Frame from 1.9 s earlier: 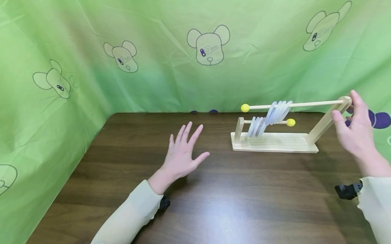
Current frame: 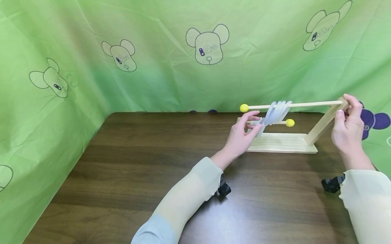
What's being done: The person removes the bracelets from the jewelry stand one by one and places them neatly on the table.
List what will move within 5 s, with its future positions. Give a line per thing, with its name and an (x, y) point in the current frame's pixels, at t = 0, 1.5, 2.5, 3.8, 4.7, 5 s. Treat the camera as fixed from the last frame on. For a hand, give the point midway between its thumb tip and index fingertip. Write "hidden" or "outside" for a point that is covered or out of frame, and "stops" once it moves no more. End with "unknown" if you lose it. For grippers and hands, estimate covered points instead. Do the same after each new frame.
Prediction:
translucent white bracelet: (270, 113) (267, 114) (250, 110) (202, 112) (165, 125) (158, 128)
left hand: (271, 119) (274, 120) (259, 117) (206, 114) (169, 120) (163, 121)

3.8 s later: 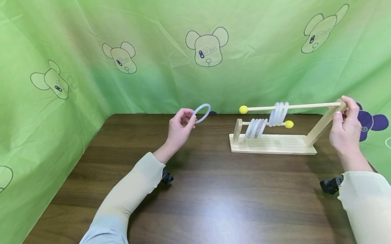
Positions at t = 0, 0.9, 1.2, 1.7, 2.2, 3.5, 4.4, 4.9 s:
translucent white bracelet: (202, 113) (165, 126) (158, 129) (149, 136) (149, 139) stops
left hand: (206, 115) (169, 121) (162, 123) (156, 129) (157, 131) (162, 131) (216, 133) (241, 131)

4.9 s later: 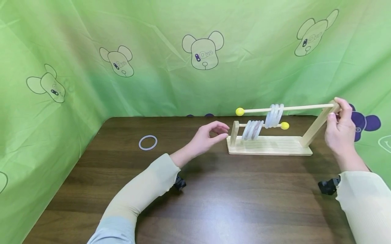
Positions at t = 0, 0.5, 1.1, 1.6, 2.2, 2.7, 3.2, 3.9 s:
translucent white bracelet: (269, 116) (269, 116) (269, 116) (269, 116) (263, 117) (260, 118) (252, 116) (239, 114)
left hand: (238, 132) (256, 129) (273, 125) (279, 124) (272, 122) (267, 122) (259, 121) (246, 118)

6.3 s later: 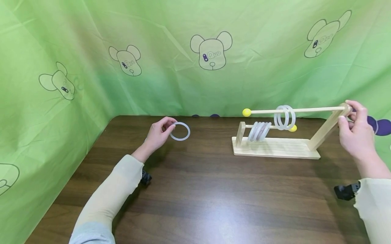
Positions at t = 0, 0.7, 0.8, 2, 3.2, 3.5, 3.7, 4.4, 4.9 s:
translucent white bracelet: (180, 131) (175, 141) (175, 141) (172, 140) stops
left hand: (186, 125) (185, 133) (185, 133) (183, 134) (196, 129) (216, 131) (230, 132) (271, 127) (289, 126)

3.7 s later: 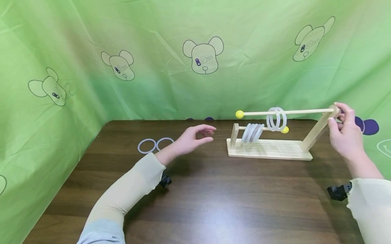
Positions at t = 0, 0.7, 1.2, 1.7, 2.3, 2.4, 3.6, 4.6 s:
translucent white bracelet: (274, 119) (274, 119) (274, 119) (274, 119) (268, 120) (266, 121) (251, 120) (237, 118)
left hand: (225, 134) (264, 128) (281, 127) (289, 128) (279, 124) (277, 124) (259, 122) (245, 121)

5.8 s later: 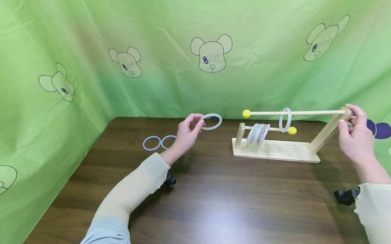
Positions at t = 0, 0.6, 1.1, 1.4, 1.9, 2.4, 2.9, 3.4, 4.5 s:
translucent white bracelet: (210, 121) (198, 131) (192, 138) (192, 142) (192, 140) (191, 142) stops
left hand: (215, 120) (204, 124) (201, 131) (202, 134) (202, 133) (202, 136) (200, 137) (199, 136) (243, 141)

